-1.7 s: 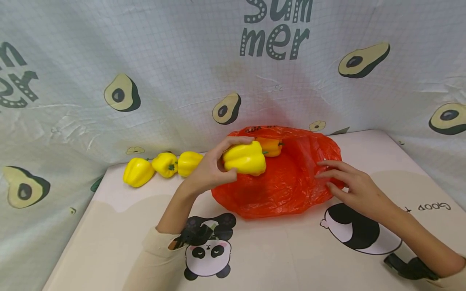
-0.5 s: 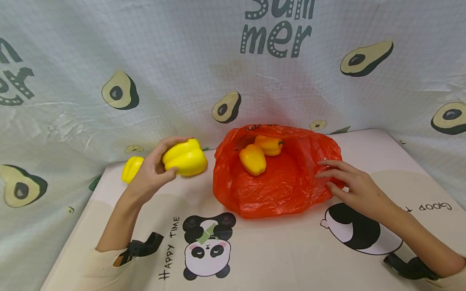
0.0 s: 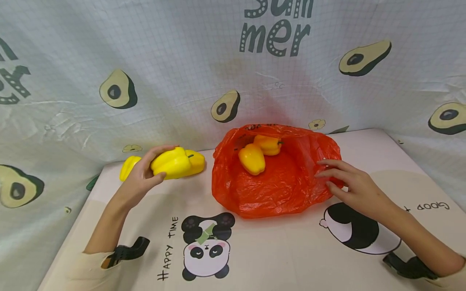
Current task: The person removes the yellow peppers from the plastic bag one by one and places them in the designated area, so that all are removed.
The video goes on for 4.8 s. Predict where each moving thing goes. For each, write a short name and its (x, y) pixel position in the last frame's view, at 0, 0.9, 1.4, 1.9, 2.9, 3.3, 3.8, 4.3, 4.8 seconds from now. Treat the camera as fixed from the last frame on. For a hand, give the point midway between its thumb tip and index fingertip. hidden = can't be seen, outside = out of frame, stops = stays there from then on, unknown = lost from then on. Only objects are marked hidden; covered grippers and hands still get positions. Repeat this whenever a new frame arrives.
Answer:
yellow bell pepper: (171, 163) (160, 165) (155, 166) (149, 170) (137, 183) (132, 184) (130, 188) (130, 189) (134, 184)
left hand: (168, 162) (159, 166) (151, 168) (143, 173) (128, 187) (124, 186) (122, 189) (121, 191) (122, 186)

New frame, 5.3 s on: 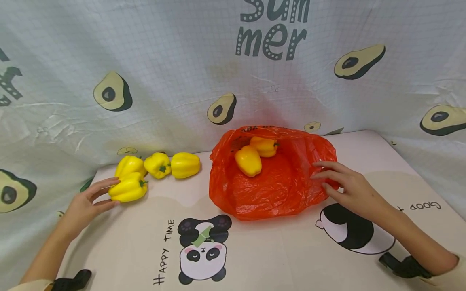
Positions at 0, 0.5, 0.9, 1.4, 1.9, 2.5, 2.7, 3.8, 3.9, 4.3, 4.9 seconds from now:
left hand: (117, 190) (127, 191) (149, 188) (160, 189) (175, 188) (196, 188) (202, 189) (253, 179) (255, 174) (261, 157) (263, 151)

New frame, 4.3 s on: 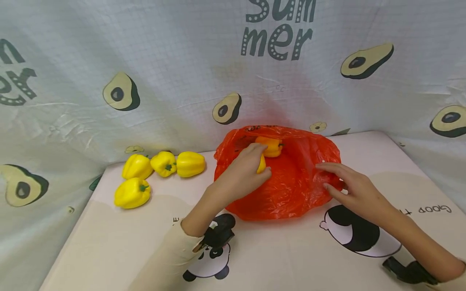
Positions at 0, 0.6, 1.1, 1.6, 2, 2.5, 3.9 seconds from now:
yellow bell pepper: (270, 146) (273, 146) (273, 147) (274, 151) (276, 160) (278, 164) (267, 170)
left hand: (265, 157) (267, 151) (271, 146) (276, 154) (282, 160) (284, 166) (273, 172)

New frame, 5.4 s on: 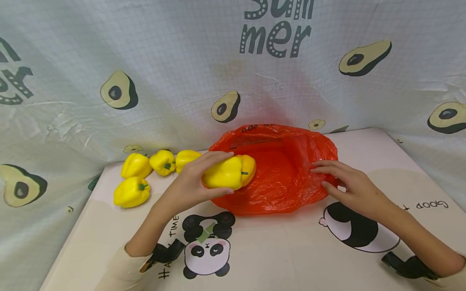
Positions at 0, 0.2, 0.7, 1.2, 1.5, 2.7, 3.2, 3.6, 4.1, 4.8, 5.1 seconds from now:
yellow bell pepper: (224, 173) (222, 175) (218, 177) (203, 181) (193, 183) (178, 189) (176, 186) (173, 185) (170, 185) (167, 184) (166, 184)
left hand: (230, 173) (228, 175) (224, 177) (208, 180) (199, 181) (181, 185) (181, 183) (180, 182) (176, 184) (173, 185) (171, 185)

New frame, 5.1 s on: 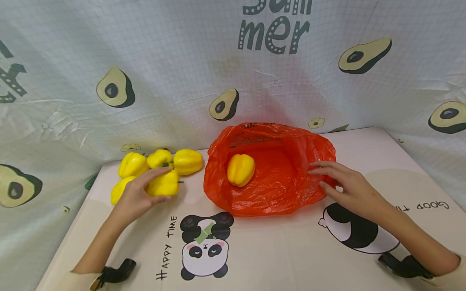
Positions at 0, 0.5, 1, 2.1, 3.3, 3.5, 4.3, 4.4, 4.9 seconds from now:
left hand: (168, 184) (167, 183) (167, 183) (163, 181) (164, 175) (168, 176) (227, 179) (236, 176) (263, 161)
right hand: (311, 180) (311, 180) (311, 181) (310, 181) (310, 180) (310, 180) (305, 179) (304, 179) (302, 177)

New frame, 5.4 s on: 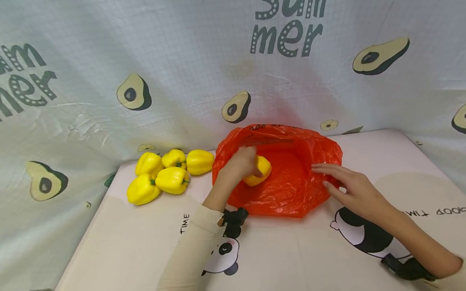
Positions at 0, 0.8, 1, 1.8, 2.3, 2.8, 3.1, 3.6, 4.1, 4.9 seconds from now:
yellow bell pepper: (258, 171) (268, 169) (270, 170) (263, 168) (242, 162) (220, 166) (215, 170) (211, 171) (205, 171) (189, 168)
left hand: (258, 167) (272, 168) (273, 170) (267, 171) (248, 166) (226, 169) (219, 172) (215, 174) (210, 172) (192, 168)
right hand: (314, 178) (315, 178) (316, 178) (322, 175) (327, 175) (328, 176) (327, 178) (326, 177) (325, 178) (323, 180)

